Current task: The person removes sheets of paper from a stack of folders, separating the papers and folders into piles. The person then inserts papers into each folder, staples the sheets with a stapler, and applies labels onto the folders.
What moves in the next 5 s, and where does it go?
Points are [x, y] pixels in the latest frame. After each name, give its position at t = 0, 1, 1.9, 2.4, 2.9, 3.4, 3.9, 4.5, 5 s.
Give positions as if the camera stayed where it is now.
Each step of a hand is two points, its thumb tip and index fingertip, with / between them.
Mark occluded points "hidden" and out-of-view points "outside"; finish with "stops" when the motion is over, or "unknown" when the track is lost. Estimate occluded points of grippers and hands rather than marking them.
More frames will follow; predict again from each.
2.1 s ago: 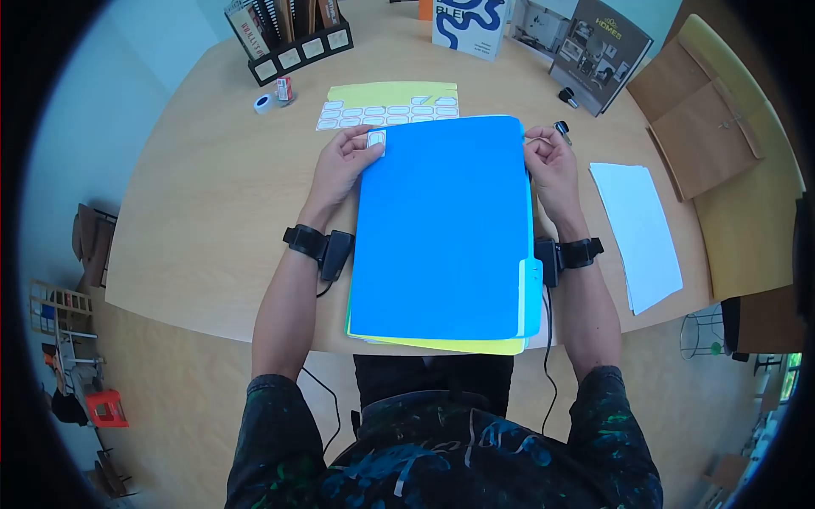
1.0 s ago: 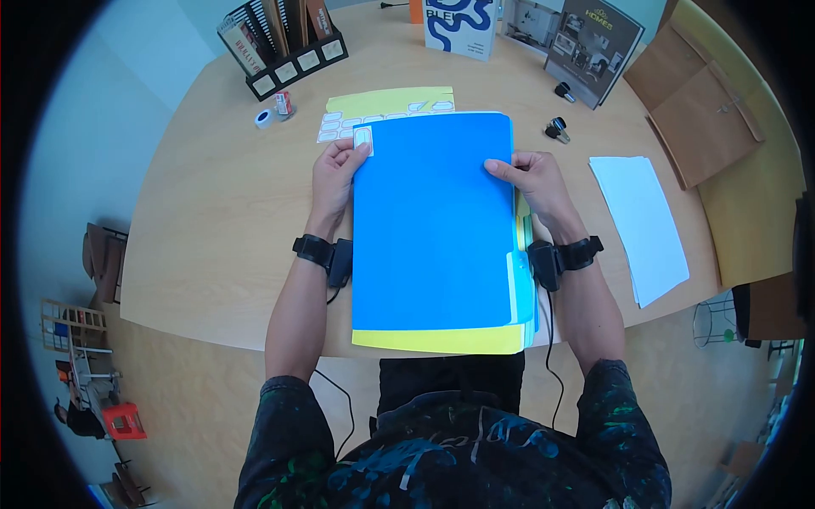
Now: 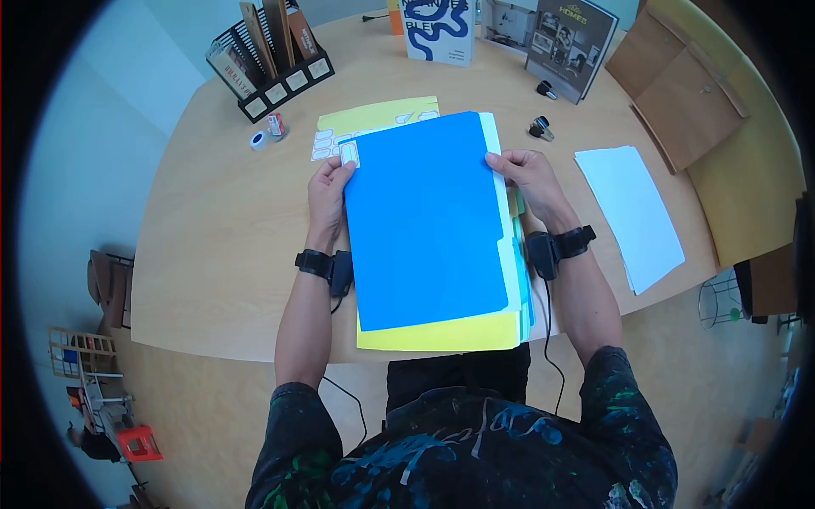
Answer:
blue folder: [427, 219] [290, 255] [284, 264] stops
yellow folder: [439, 335] [439, 335] [439, 335] [439, 335] [439, 335] [439, 335] [439, 335] [415, 264] [431, 259]
white paper sheets: [498, 191] [623, 217] [619, 218] [613, 215] [606, 212] [615, 207] [611, 217] stops
left hand: [349, 162]/[354, 158] [238, 207]/[237, 210] [331, 178]/[325, 181] [340, 178]/[337, 181] [337, 179]/[336, 181] [332, 179]/[333, 181] [346, 171]/[346, 181] [376, 176]/[366, 165] [376, 181]/[365, 193]
right hand: [487, 157]/[491, 170] [649, 170]/[649, 176] [631, 187]/[647, 174] [632, 193]/[651, 185] [632, 190]/[641, 173] [576, 197]/[580, 183] [552, 139]/[556, 120] [522, 141]/[533, 130] [498, 195]/[509, 191]

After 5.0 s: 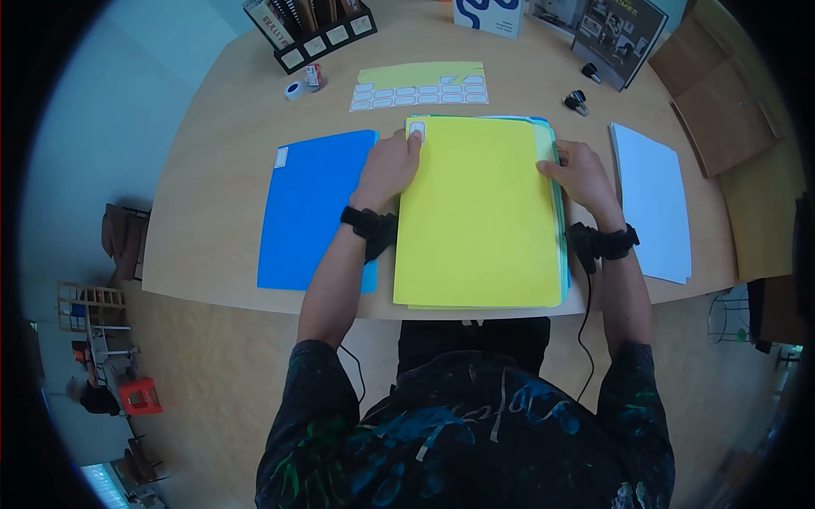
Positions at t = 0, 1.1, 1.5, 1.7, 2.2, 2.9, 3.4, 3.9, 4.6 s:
yellow folder: [480, 211] [465, 193] [465, 185] [466, 187] [475, 186] [478, 185] [362, 152] [328, 213] [311, 210]
white paper sheets: hidden hidden hidden hidden hidden [546, 106] [654, 181] [652, 202] [655, 201]
left hand: [420, 134]/[406, 147] [388, 115]/[391, 112] [384, 113]/[386, 114] [391, 116]/[387, 118] [381, 108]/[381, 109] [384, 107]/[392, 107] [258, 135]/[272, 133] [270, 161]/[263, 162] [417, 139]/[399, 136]
right hand: [542, 163]/[552, 162] [539, 141]/[550, 113] [531, 146]/[532, 121] [524, 158]/[518, 143] [520, 154]/[527, 123] [535, 150]/[525, 148] [686, 164]/[682, 162] [687, 185]/[704, 182] [545, 139]/[536, 141]

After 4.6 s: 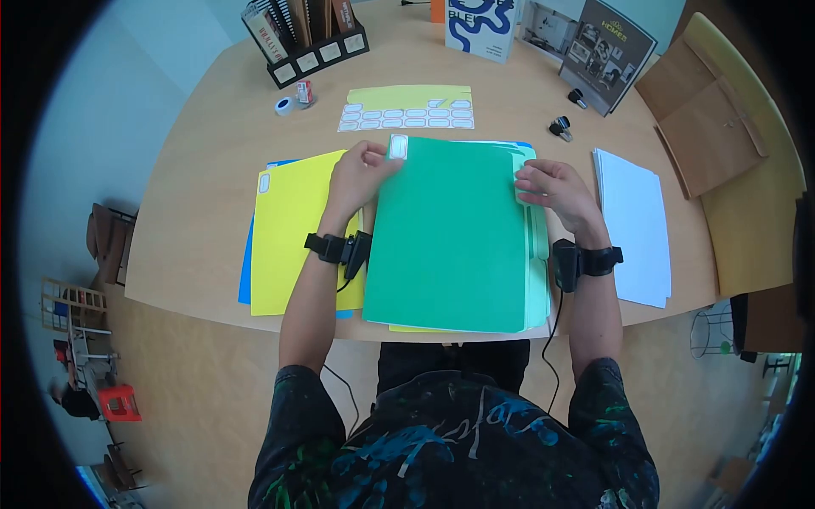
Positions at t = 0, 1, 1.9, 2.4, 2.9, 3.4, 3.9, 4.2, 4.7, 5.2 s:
green folder: [450, 233] [453, 212] [318, 209] [319, 235] [293, 231] [293, 231] [293, 231] [293, 231] [293, 231] hidden
green folder: hidden hidden [462, 233] [462, 233] [458, 229] [461, 208] [469, 207] [471, 219] [336, 171] [304, 234]
white paper sheets: hidden [538, 211] [635, 225] [636, 227] [636, 227] [636, 227] [636, 227] [636, 227] [636, 227] hidden
white paper sheets: hidden hidden hidden hidden hidden hidden hidden hidden [613, 171] [631, 231]
left hand: [402, 163]/[385, 159] [375, 131]/[387, 131] [251, 162]/[263, 164] [293, 162]/[282, 154] [408, 170]/[390, 162] [392, 148]/[394, 145] [401, 148]/[399, 143] [401, 146]/[403, 150] [241, 124]/[256, 124] [253, 186]/[242, 188]
right hand: [528, 167]/[519, 168] [519, 168]/[519, 171] [664, 200]/[662, 204] [609, 173]/[609, 163] [533, 172]/[529, 164] [538, 170]/[526, 164] [529, 174]/[519, 174] [521, 183]/[516, 187] [670, 168]/[658, 160] [664, 207]/[666, 212]

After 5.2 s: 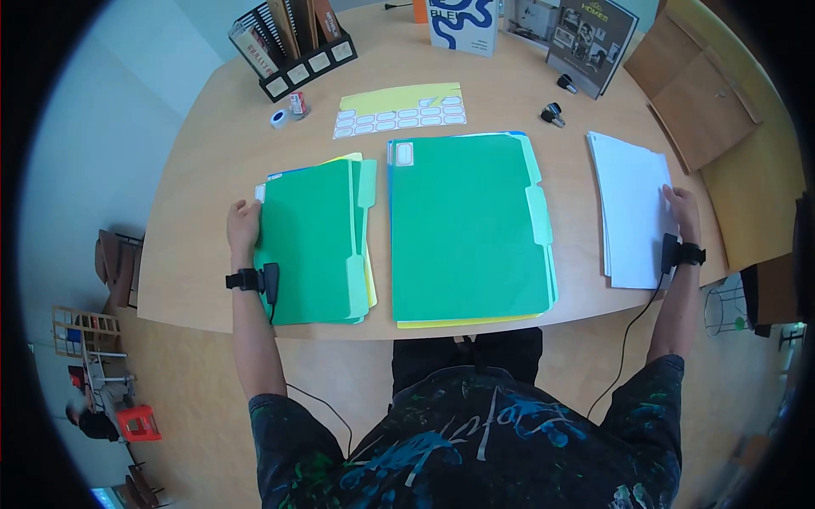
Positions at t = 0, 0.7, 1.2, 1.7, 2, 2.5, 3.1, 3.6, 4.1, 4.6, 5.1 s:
green folder: [469, 228] [463, 226] [459, 210] [459, 207] [459, 203] [455, 206] [385, 138] [308, 244] [295, 243] [295, 243] hidden
green folder: hidden hidden hidden hidden hidden hidden [461, 286] [461, 286] [457, 223] [455, 219] [381, 183]
white paper sheets: hidden hidden hidden hidden hidden hidden [592, 133] [639, 210] [635, 208] [635, 208] hidden
white paper sheets: hidden hidden hidden hidden hidden hidden hidden hidden hidden [537, 200] [576, 162]
left hand: [255, 198]/[245, 201] [400, 169]/[384, 163] [381, 149]/[379, 147] [382, 145]/[381, 143] [381, 144]/[380, 143] [380, 143]/[378, 143] [245, 135]/[259, 126] [250, 202]/[246, 203] [395, 161]/[384, 165] [394, 148]/[387, 141] [292, 131]/[295, 117]
right hand: [664, 184]/[666, 188] [525, 159]/[528, 152] [525, 157]/[521, 145] [517, 160]/[506, 171] [516, 152]/[502, 153] [517, 159]/[510, 172] [648, 130]/[636, 124] [665, 189]/[669, 195] [524, 152]/[525, 143] [515, 168]/[513, 175] [636, 130]/[623, 124]

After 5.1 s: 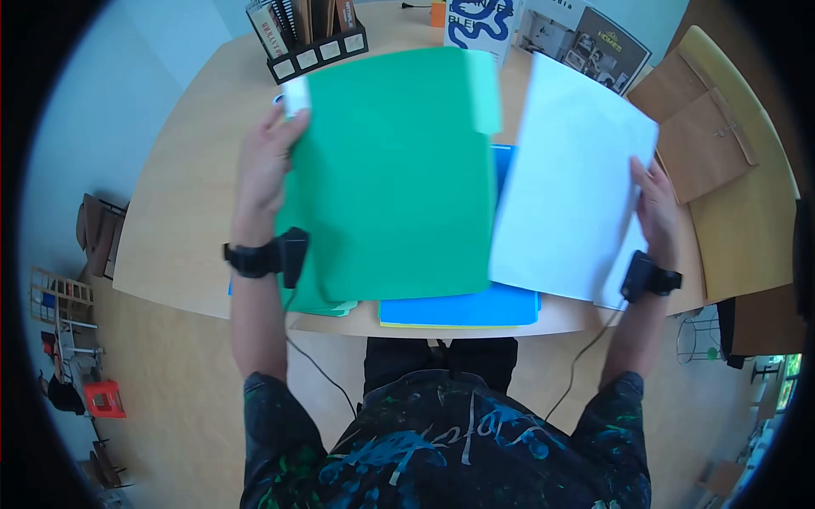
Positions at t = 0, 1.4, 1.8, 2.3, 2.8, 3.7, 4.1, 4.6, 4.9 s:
green folder: [392, 176] [288, 228] [288, 228] [288, 228] [288, 228] hidden hidden hidden hidden
blue folder: [461, 308] [458, 224] [460, 217] [458, 213] [334, 182] [295, 227] stops
green folder: hidden hidden hidden hidden [465, 232] [461, 229] [458, 215] stops
white paper sheets: [573, 182] [626, 237] [626, 237] [626, 237] [626, 237] hidden hidden hidden hidden
white paper sheets: hidden hidden hidden [532, 209] [627, 192] [629, 241] stops
left hand: [303, 113]/[305, 99] [391, 150]/[376, 140] [395, 144]/[401, 143] [392, 134]/[401, 135] [244, 119]/[260, 122] [407, 173]/[388, 158] [390, 145]/[387, 145] [383, 141]/[384, 140] [382, 138]/[387, 138]
right hand: [635, 159]/[623, 151] [523, 171]/[522, 161] [531, 165]/[528, 154] [526, 171]/[522, 178] [672, 180]/[665, 179] [530, 171]/[525, 169] [526, 171]/[523, 171] [525, 177]/[521, 170] [524, 177]/[514, 174]

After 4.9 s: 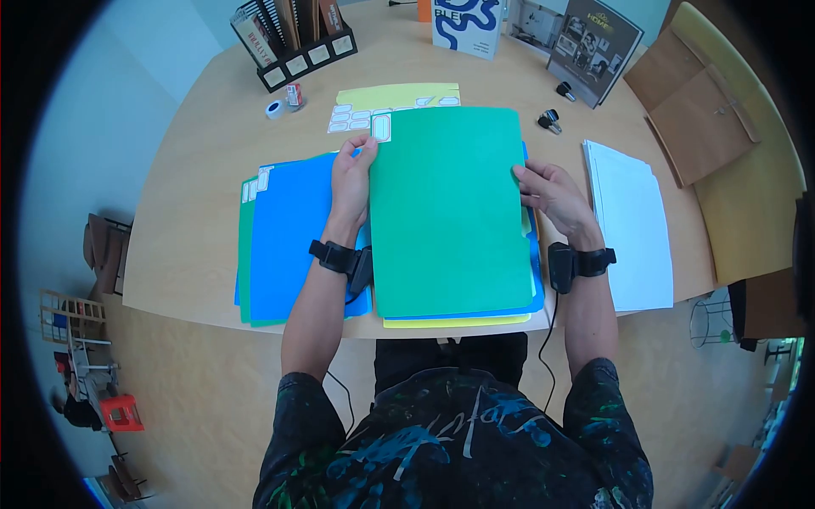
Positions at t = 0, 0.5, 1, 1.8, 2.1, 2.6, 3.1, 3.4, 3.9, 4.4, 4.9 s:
green folder: [450, 213] [453, 220] [319, 203] [293, 236] [293, 236] [293, 236] [293, 236] [293, 236] [293, 236] hidden hidden
blue folder: hidden hidden [466, 228] [460, 226] [454, 219] [452, 208] [460, 208] [437, 189] [311, 234] [295, 234] [295, 234]
blue folder: hidden hidden hidden hidden hidden hidden hidden hidden [457, 222] [457, 222] [438, 204]
white paper sheets: hidden hidden [633, 202] [638, 228] [638, 228] [638, 228] [638, 228] [638, 228] hidden hidden hidden
white paper sheets: hidden hidden hidden hidden hidden hidden hidden [561, 148] [642, 239] [639, 247] [639, 247]
left hand: [372, 140]/[378, 140] [370, 132]/[377, 132] [235, 139]/[244, 135] [399, 168]/[378, 162] [382, 154]/[367, 146] [376, 149]/[367, 146] [384, 141]/[378, 134] [337, 125]/[341, 117] [248, 184]/[246, 185] [395, 166]/[373, 166] [378, 155]/[369, 154]
right hand: [519, 168]/[509, 167] [519, 174]/[508, 187] [672, 189]/[673, 187] [532, 168]/[540, 161] [526, 162]/[529, 154] [522, 165]/[513, 159] [507, 179]/[518, 151] [571, 161]/[567, 149] [665, 220]/[668, 222] [559, 173]/[566, 160] [528, 168]/[531, 154]

